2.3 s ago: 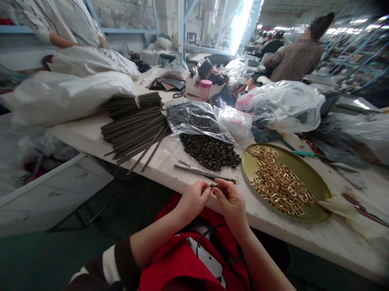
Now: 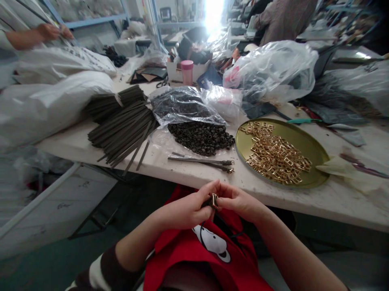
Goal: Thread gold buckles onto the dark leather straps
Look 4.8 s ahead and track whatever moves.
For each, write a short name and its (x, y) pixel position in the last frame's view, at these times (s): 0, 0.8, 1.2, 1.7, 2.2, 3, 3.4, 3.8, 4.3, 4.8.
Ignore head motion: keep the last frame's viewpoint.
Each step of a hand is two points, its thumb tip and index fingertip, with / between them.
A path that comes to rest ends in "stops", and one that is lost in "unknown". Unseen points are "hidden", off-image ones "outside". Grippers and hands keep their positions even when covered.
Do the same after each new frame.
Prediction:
dark leather strap: (207, 203) (204, 192) (208, 194) (210, 193) (208, 202) (208, 190) (207, 198) (207, 210) (209, 207) (191, 165)
gold buckle: (215, 200) (214, 192) (213, 193) (217, 193) (220, 190) (224, 185) (221, 193) (221, 206) (221, 204) (236, 165)
left hand: (211, 209)/(218, 181) (209, 195)/(210, 184) (208, 193)/(206, 197) (208, 193)/(204, 196) (209, 203)/(207, 207) (206, 191)/(207, 193) (208, 201)/(210, 195) (209, 211)/(212, 202) (211, 208)/(207, 215) (210, 171)/(212, 171)
right hand: (214, 201)/(212, 197) (215, 193)/(217, 190) (212, 191)/(213, 189) (210, 197)/(211, 193) (211, 199)/(212, 202) (215, 184)/(217, 188) (213, 194)/(212, 192) (213, 208)/(209, 203) (214, 204)/(208, 200) (225, 166)/(221, 162)

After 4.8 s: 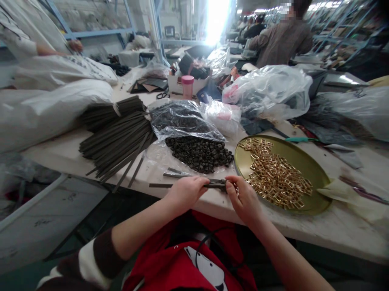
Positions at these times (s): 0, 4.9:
dark leather strap: (188, 186) (196, 180)
right hand: (225, 189)/(221, 183) (228, 179)/(227, 174)

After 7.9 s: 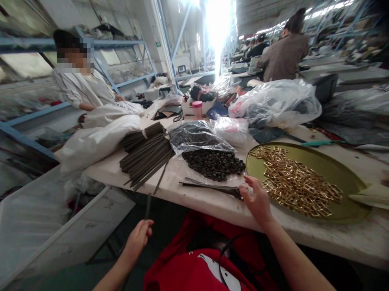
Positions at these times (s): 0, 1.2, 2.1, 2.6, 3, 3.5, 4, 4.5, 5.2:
dark leather strap: (148, 212) (220, 208) (184, 197) (212, 207) (213, 202) (214, 204) (212, 204) (209, 204) (198, 204)
left hand: (163, 215)/(166, 222) (220, 208)/(221, 207) (158, 175)/(158, 176) (208, 210)/(209, 208) (208, 205)/(214, 200) (211, 204)/(215, 204) (210, 206)/(213, 202) (209, 204)/(211, 208) (202, 195)/(208, 195)
right hand: (242, 187)/(243, 179) (221, 193)/(216, 190) (223, 220)/(224, 225) (219, 194)/(224, 204) (220, 189)/(225, 200) (218, 192)/(218, 190) (215, 192)/(216, 190) (213, 194)/(214, 192) (222, 177)/(224, 176)

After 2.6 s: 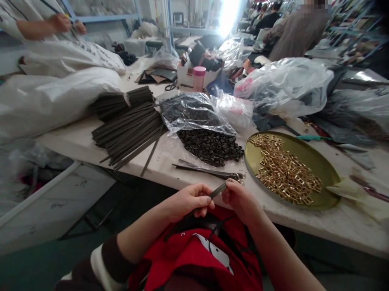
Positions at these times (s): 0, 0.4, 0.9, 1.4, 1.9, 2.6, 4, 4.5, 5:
dark leather strap: (213, 195) (212, 187) (213, 189) (211, 190) (208, 190) (194, 188) (211, 185) (217, 186) (222, 179)
small dark leather loop: hidden hidden hidden hidden hidden (219, 161) (218, 179) (221, 185) hidden
left hand: (215, 202)/(214, 198) (210, 193)/(216, 188) (214, 193)/(217, 192) (213, 196)/(215, 191) (212, 193)/(213, 197) (202, 181)/(207, 181) (216, 186)/(216, 193) (220, 188)/(222, 186) (223, 182)/(223, 188)
right hand: (224, 183)/(228, 193) (225, 176)/(228, 188) (222, 180)/(220, 177) (219, 180)/(218, 177) (217, 181)/(215, 179) (222, 162)/(222, 161) (222, 180)/(221, 177) (221, 186)/(219, 187) (249, 162)/(247, 166)

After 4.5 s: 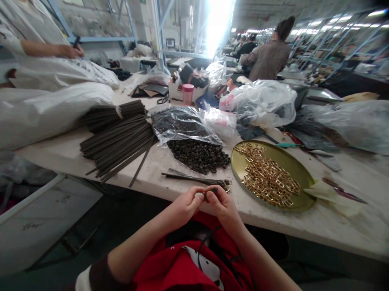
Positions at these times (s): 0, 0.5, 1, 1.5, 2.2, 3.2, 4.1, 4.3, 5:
dark leather strap: (202, 193) (208, 186) (208, 182) (196, 194) (191, 195) (194, 199) (196, 197) (196, 198) (199, 203)
gold buckle: hidden hidden (248, 154) (207, 199) (202, 200) (205, 202) (205, 201) (207, 204) (212, 199)
left hand: (204, 195)/(207, 193) (208, 189)/(209, 195) (208, 184)/(208, 191) (206, 197)/(206, 200) (199, 198)/(201, 201) (200, 204)/(200, 204) (204, 201)/(203, 204) (205, 201)/(206, 205) (196, 205)/(199, 210)
right hand: (205, 193)/(205, 194) (232, 169)/(231, 174) (248, 156)/(248, 158) (207, 200)/(205, 198) (203, 201)/(201, 197) (208, 201)/(202, 201) (209, 199)/(206, 196) (209, 201)/(206, 198) (215, 197)/(214, 195)

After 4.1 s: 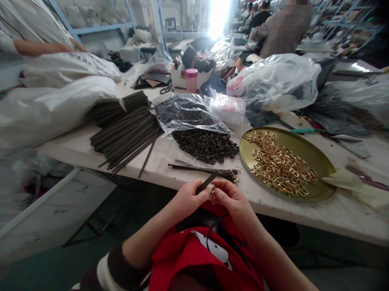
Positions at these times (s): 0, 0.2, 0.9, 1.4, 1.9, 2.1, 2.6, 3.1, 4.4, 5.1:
dark leather strap: (202, 187) (202, 187) (206, 192) (206, 188) (204, 195) (205, 195) (211, 198) (212, 201) (207, 208) (208, 208)
gold buckle: (212, 190) (214, 193) (219, 188) (209, 191) (207, 193) (207, 193) (209, 197) (211, 203) (211, 207) (211, 207)
left hand: (211, 190)/(210, 194) (212, 191)/(213, 194) (203, 194)/(206, 199) (203, 193)/(208, 193) (209, 204)/(210, 198) (210, 200)/(209, 200) (210, 202)/(207, 208) (212, 204)/(208, 210) (212, 213)/(214, 213) (212, 211)/(212, 216)
right hand: (216, 189)/(213, 185) (216, 191)/(213, 187) (222, 186)/(221, 184) (210, 191)/(208, 185) (208, 192)/(208, 191) (209, 193)/(209, 194) (214, 198)/(213, 203) (213, 204)/(216, 204) (215, 208)/(217, 208) (214, 205)/(219, 207)

